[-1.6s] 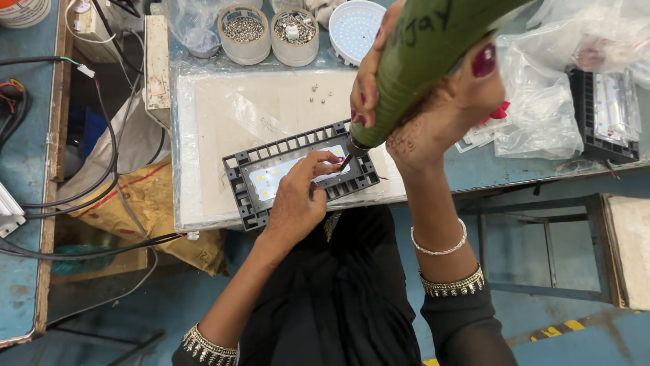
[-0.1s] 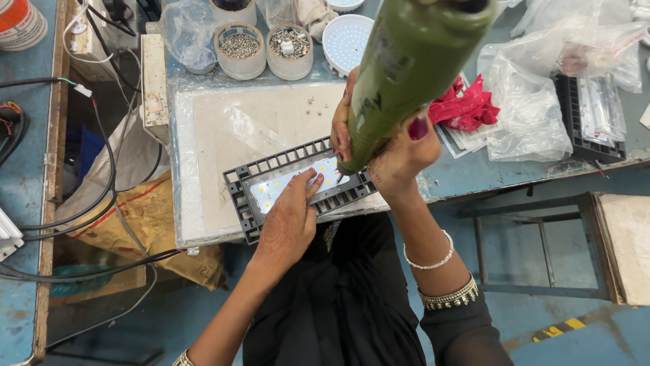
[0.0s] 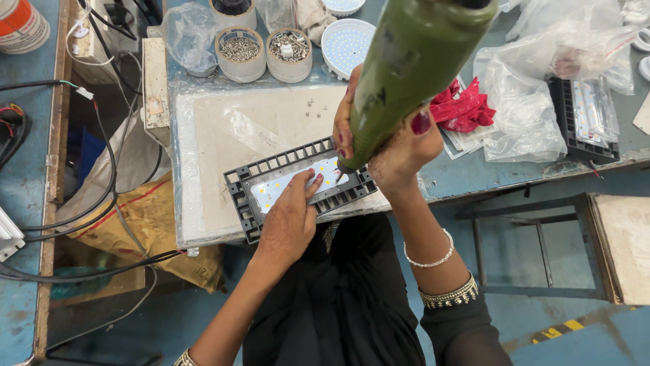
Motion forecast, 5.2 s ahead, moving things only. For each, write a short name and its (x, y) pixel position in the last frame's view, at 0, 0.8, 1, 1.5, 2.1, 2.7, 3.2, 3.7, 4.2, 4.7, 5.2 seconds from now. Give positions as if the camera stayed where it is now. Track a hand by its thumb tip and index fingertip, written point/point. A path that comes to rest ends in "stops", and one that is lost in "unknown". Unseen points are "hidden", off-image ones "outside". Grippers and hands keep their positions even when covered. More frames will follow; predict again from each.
green electric screwdriver: (401, 71) (399, 67) (401, 65) (399, 69) (396, 68) (528, 56) (513, 121) (520, 111) (507, 113) (509, 112) (506, 128)
left hand: (306, 207)/(309, 174) (306, 204)/(308, 175) (307, 203)/(309, 175) (306, 204)/(309, 178) (306, 203)/(309, 179) (308, 185)/(310, 166) (326, 115)/(314, 89) (318, 109)/(315, 106) (312, 110)/(311, 106) (293, 134)/(302, 125) (336, 234)/(343, 228)
right hand: (420, 99)/(356, 99) (430, 94)/(360, 91) (428, 97)/(359, 86) (422, 94)/(356, 87) (426, 97)/(357, 92) (604, 111)/(468, 91) (548, 140)/(466, 121) (545, 139)/(477, 123) (535, 135)/(472, 121) (540, 133)/(465, 126) (559, 139)/(457, 141)

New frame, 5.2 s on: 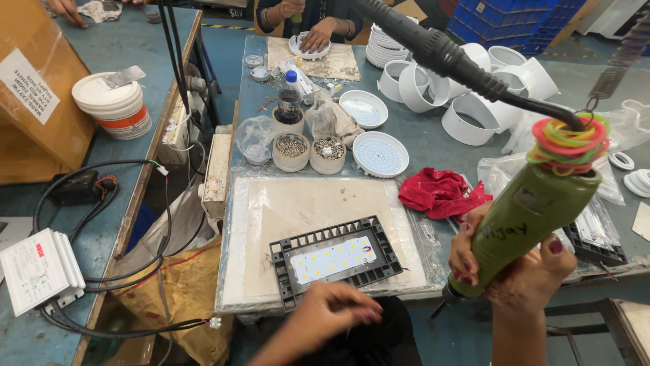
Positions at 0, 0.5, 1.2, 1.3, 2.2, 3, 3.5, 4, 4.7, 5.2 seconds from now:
green electric screwdriver: (516, 226) (561, 253) (551, 261) (544, 256) (547, 251) (549, 237) (512, 223) (520, 222) (451, 113) (479, 129)
small silver screw: hidden hidden (417, 347) (413, 345) (412, 341) (401, 328) (390, 324) (390, 327) (361, 211) (361, 224)
left hand: (366, 315)/(372, 310) (407, 340)/(408, 327) (407, 349)/(407, 319) (406, 349)/(407, 319) (405, 346)/(405, 314) (397, 331)/(389, 305) (385, 326)/(379, 308) (389, 333)/(382, 307) (355, 216)/(367, 201) (357, 228)/(375, 218)
right hand: (561, 237)/(476, 234) (623, 275)/(496, 265) (609, 286)/(488, 273) (597, 282)/(480, 265) (606, 279)/(485, 264) (625, 266)/(478, 240) (569, 242)/(455, 238) (578, 240)/(458, 238) (479, 134)/(410, 129) (514, 164)/(427, 158)

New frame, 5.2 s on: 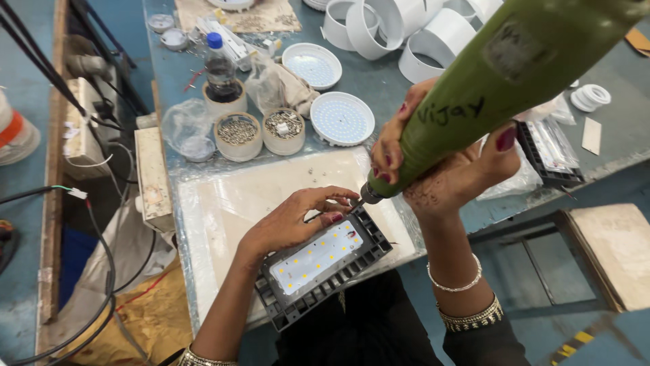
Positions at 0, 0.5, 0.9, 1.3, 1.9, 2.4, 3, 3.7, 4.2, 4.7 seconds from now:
green electric screwdriver: (477, 86) (438, 118) (436, 128) (430, 132) (421, 144) (422, 139) (413, 131) (405, 121) stops
small silver screw: (346, 216) (343, 219) (341, 221) (338, 224) (332, 225) (333, 225) (333, 230) (336, 233) stops
left hand: (339, 215)/(355, 198) (340, 214)/(352, 205) (337, 212)/(349, 206) (326, 201)/(325, 194) (326, 229)/(322, 221) stops
right hand: (527, 127)/(414, 129) (472, 148)/(389, 147) (470, 153)/(390, 150) (463, 157)/(388, 150) (452, 168)/(377, 161) (452, 159)/(379, 154) (447, 153)/(374, 147) (442, 141)/(370, 146) stops

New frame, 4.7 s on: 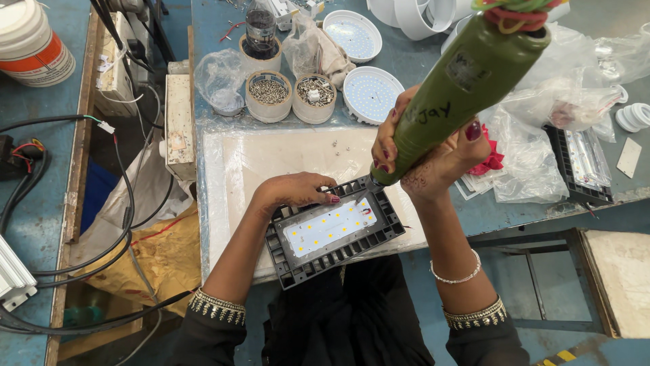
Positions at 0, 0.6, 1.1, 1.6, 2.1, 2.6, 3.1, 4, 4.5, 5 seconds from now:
green electric screwdriver: (447, 97) (449, 100) (476, 93) (472, 99) (470, 100) (472, 101) (485, 91) (511, 63) stops
small silver screw: (355, 205) (357, 204) (357, 204) (357, 203) (356, 205) (354, 202) (353, 201) (355, 186) stops
left hand: (339, 202)/(336, 194) (337, 212)/(335, 191) (336, 220)/(338, 193) (338, 219)/(339, 195) (338, 220)/(340, 195) (337, 220)/(339, 196) (347, 205)/(347, 185) (353, 195)/(350, 185) (351, 194)/(351, 183) (348, 195)/(351, 185)
right hand: (487, 122)/(404, 120) (484, 126)/(405, 122) (512, 121)/(425, 117) (506, 126)/(419, 124) (506, 128)/(420, 123) (508, 131)/(422, 129) (533, 127)/(431, 123) (562, 97)/(446, 93) (556, 97)/(440, 94) (565, 103)/(444, 98)

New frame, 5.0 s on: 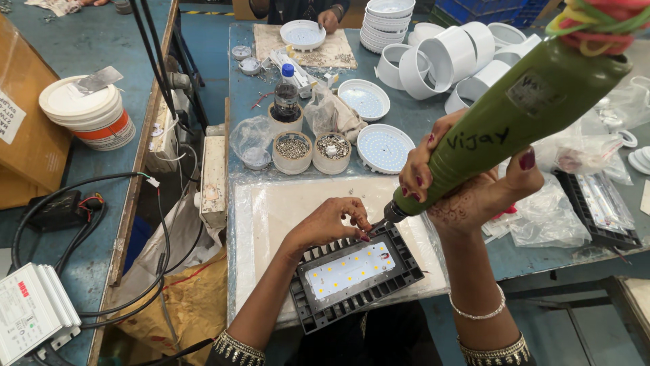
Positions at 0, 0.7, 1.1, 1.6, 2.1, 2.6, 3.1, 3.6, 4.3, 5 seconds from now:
green electric screwdriver: (498, 122) (497, 130) (496, 144) (466, 167) (455, 174) (451, 175) (444, 169) (527, 166) (500, 184) (515, 164)
small silver screw: (369, 230) (365, 236) (365, 239) (349, 253) (342, 254) (341, 256) (342, 258) hidden hidden hidden
left hand: (365, 241)/(368, 231) (369, 247)/(361, 235) (368, 250)/(364, 239) (351, 255)/(360, 226) (346, 271)/(360, 235) (346, 271)/(361, 235) (346, 267)/(359, 233) (338, 199)/(338, 193) (364, 179)/(367, 177) (360, 289)/(361, 280)
right hand: (550, 154)/(445, 153) (567, 167)/(445, 164) (534, 169)/(444, 160) (531, 198)/(424, 193) (521, 198)/(412, 195) (505, 193)/(412, 195) (490, 196)/(406, 193) (578, 174)/(497, 172) (524, 157)/(501, 161) (584, 190)/(480, 191)

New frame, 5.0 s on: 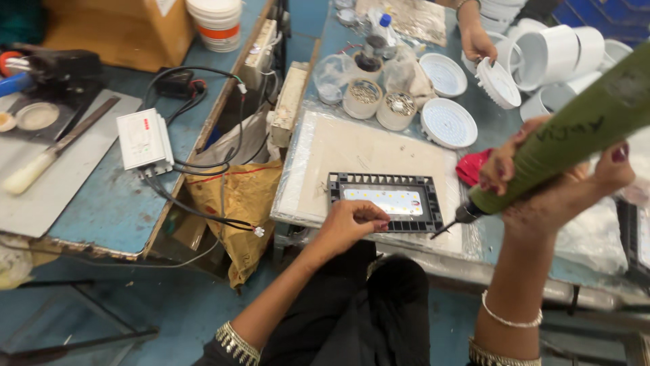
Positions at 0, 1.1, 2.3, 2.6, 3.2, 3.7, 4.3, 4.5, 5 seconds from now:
green electric screwdriver: (569, 137) (538, 123) (533, 114) (529, 113) (445, 94) (431, 95) (423, 94) (420, 97) (449, 90)
small silver screw: (388, 222) (390, 230) (381, 216) (382, 216) (352, 190) (360, 192) (360, 191) (359, 192) hidden
left hand: (383, 224)/(386, 218) (386, 233)/(386, 197) (380, 219)/(377, 188) (381, 220)/(379, 187) (334, 196)/(349, 169) (337, 198)/(357, 176) (338, 198)/(345, 169) (339, 197)/(338, 167) (339, 192)/(339, 169)
right hand: (627, 173)/(526, 157) (598, 161)/(486, 149) (591, 144)/(481, 135) (581, 144)/(476, 136) (486, 107)/(414, 104) (459, 106)/(402, 100) (449, 108)/(395, 103) (446, 109)/(391, 106) (492, 100)/(419, 99)

